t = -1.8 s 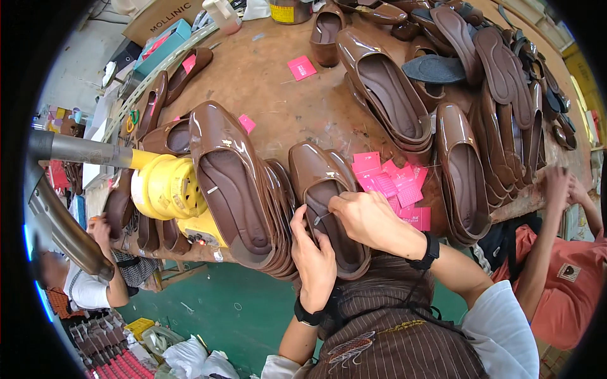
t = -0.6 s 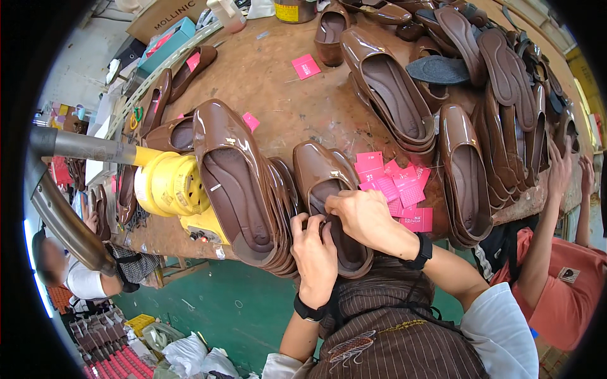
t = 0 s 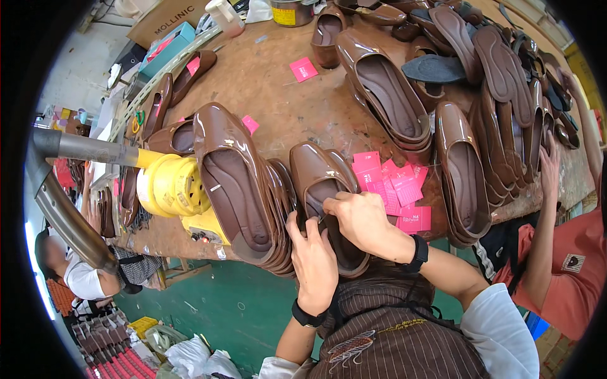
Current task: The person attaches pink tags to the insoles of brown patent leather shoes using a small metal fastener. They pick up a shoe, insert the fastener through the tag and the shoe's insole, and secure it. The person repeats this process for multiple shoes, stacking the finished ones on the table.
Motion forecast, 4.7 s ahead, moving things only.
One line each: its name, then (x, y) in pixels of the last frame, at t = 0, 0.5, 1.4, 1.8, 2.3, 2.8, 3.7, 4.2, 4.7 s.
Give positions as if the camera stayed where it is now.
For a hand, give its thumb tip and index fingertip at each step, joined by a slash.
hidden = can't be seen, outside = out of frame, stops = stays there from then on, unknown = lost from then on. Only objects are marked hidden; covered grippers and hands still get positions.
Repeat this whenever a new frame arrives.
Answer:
brown patent leather shoe: (325, 201) (325, 201) (327, 199) (327, 199) (327, 199) (327, 199) (330, 204) (143, 114) (189, 93)
pink tag: hidden (375, 195) (347, 238) (341, 232) (342, 232) (341, 232) (334, 216) (156, 111) hidden
left hand: (324, 229)/(315, 224) (321, 219)/(315, 219) (326, 221)/(321, 204) (324, 222)/(315, 205) (324, 222)/(315, 207) (326, 220)/(318, 207) (326, 239)/(316, 238) (106, 175)/(98, 172) (327, 226)/(320, 206)
right hand: (336, 218)/(333, 209) (335, 221)/(334, 213) (336, 213)/(334, 210) (336, 212)/(331, 207) (337, 212)/(333, 210) (336, 213)/(334, 209) (345, 150)/(354, 149) (337, 142)/(347, 145) (357, 140)/(352, 132)

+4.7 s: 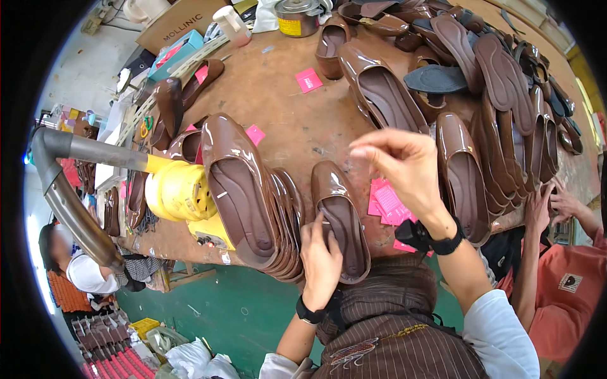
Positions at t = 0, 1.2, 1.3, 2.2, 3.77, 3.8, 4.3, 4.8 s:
brown patent leather shoe: (340, 221) (343, 221) (343, 220) (341, 218) (341, 218) (341, 218) (344, 219) (144, 118)
pink tag: hidden hidden hidden (370, 240) (348, 244) (349, 244) (347, 232) (154, 115)
left hand: (330, 234)/(323, 214) (329, 236)/(323, 214) (328, 236)/(322, 213) (320, 221)/(320, 217) (333, 229)/(328, 220) (332, 229)/(327, 221) (338, 248)/(316, 216) (142, 192)/(122, 174)
right hand: (357, 151)/(352, 143) (339, 227)/(344, 226) (338, 226)/(344, 225) (351, 234)/(348, 229) (339, 223)/(339, 222) (339, 224)/(340, 223) (369, 151)/(373, 150) (371, 145)/(375, 133)

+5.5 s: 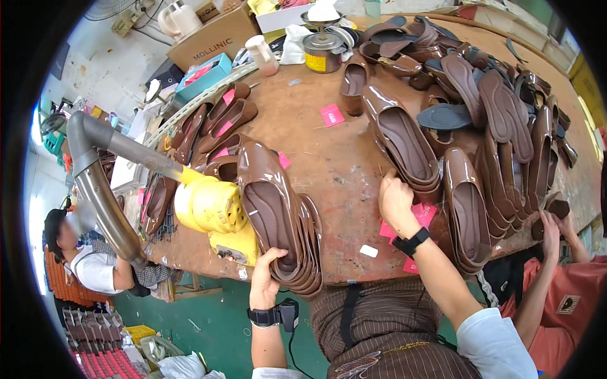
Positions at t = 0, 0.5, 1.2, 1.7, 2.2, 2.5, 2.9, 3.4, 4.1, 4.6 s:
brown patent leather shoe: (268, 207) (328, 216) (329, 216) (325, 218) (327, 220) (325, 219) (323, 222) (317, 216) (319, 218) (302, 199)
stack of brown patent shoes: (303, 246) (354, 251) (340, 297) stops
pink tag: hidden hidden hidden hidden hidden (353, 248) (330, 260) (318, 252) (314, 253) (304, 225)
left hand: (280, 249)/(281, 249) (334, 276)/(323, 249) (307, 243)/(309, 218) (303, 241)/(304, 213) (306, 230)/(305, 219) (293, 226)/(292, 226) (291, 229)/(297, 221) (297, 243)/(286, 225) (295, 239)/(278, 222) (274, 215)/(265, 221)
right hand: (388, 181)/(391, 178) (380, 171)/(384, 172) (323, 244)/(326, 238) (321, 244)/(323, 237) (322, 234)/(323, 229) (331, 247)/(333, 242) (330, 242)/(323, 237) (305, 240)/(308, 235) (302, 241)/(305, 236) (397, 198)/(399, 195)

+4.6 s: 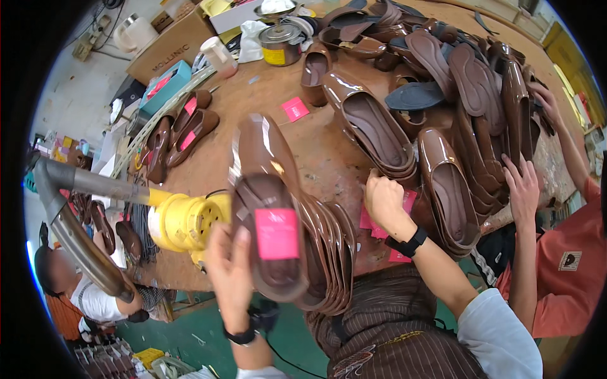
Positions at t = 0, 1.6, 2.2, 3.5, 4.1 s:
left hand: (243, 228)/(237, 235) (295, 253)/(288, 230) (282, 240)/(281, 235) (292, 248)/(295, 240) (294, 254)/(283, 237)
right hand: (373, 186)/(374, 182) (307, 238)/(310, 234) (309, 244)/(309, 236) (311, 260)/(299, 252) (303, 246)/(305, 240)

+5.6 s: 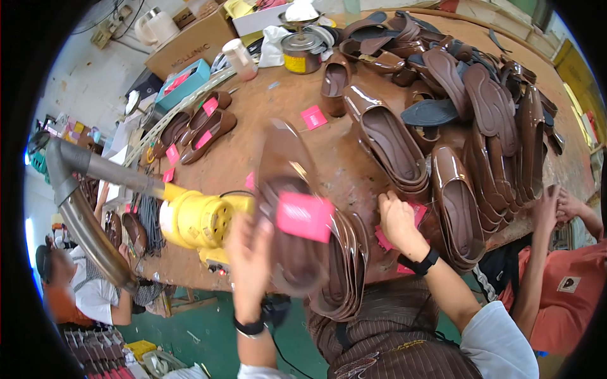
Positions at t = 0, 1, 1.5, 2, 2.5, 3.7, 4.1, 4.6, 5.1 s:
brown patent leather shoe: (289, 208) (195, 151) stops
brown patent leather shoe: hidden (329, 245) (330, 243) (326, 245) (319, 227) (321, 244) (322, 244) (325, 246) (322, 241)
pink tag: hidden hidden (383, 266) (370, 268) (359, 269) (340, 277) (327, 280) (331, 282) (330, 286)
left hand: (268, 222)/(256, 226) (312, 269)/(310, 247) (314, 267)/(310, 244) (311, 265)/(307, 245) (307, 257)/(301, 245) (289, 256)/(291, 248) (307, 268)/(300, 254) (311, 267)/(302, 251) (312, 266)/(297, 263)
right hand: (387, 211)/(384, 203) (326, 267)/(329, 262) (327, 264)/(331, 260) (322, 261)/(326, 258) (302, 262)/(307, 252) (328, 267)/(319, 264) (322, 265)/(320, 260) (318, 267)/(318, 261) (312, 273)/(315, 266)

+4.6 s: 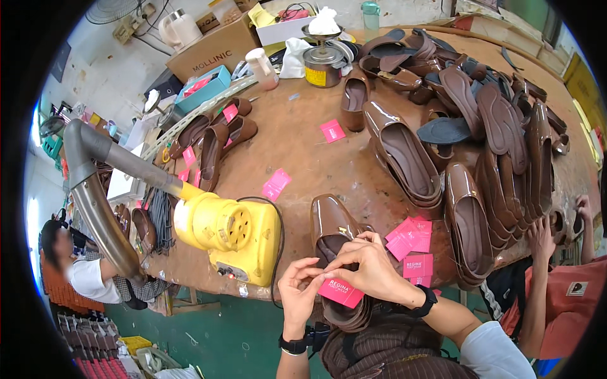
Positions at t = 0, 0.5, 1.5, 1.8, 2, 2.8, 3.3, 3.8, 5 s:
brown patent leather shoe: (338, 256) (335, 251) (199, 154) (182, 160) hidden hidden hidden hidden hidden
pink tag: (341, 291) (341, 295) (224, 157) hidden hidden hidden hidden hidden hidden
pink tag: hidden hidden hidden (411, 230) (405, 232) (369, 292) (389, 273) hidden hidden
left hand: (323, 276)/(314, 259) (324, 275)/(308, 271) (179, 200)/(160, 192) (323, 278)/(307, 254) (335, 292)/(320, 268) (365, 280)/(367, 274) (335, 282)/(330, 265) (322, 273)/(321, 257) (324, 267)/(323, 258)
right hand: (330, 275)/(330, 270) (324, 281)/(327, 274) (431, 243)/(432, 233) (429, 237)/(425, 228) (416, 233)/(415, 224) (404, 250)/(405, 246) (368, 263)/(369, 262) (335, 270)/(340, 268) (337, 264)/(342, 263)

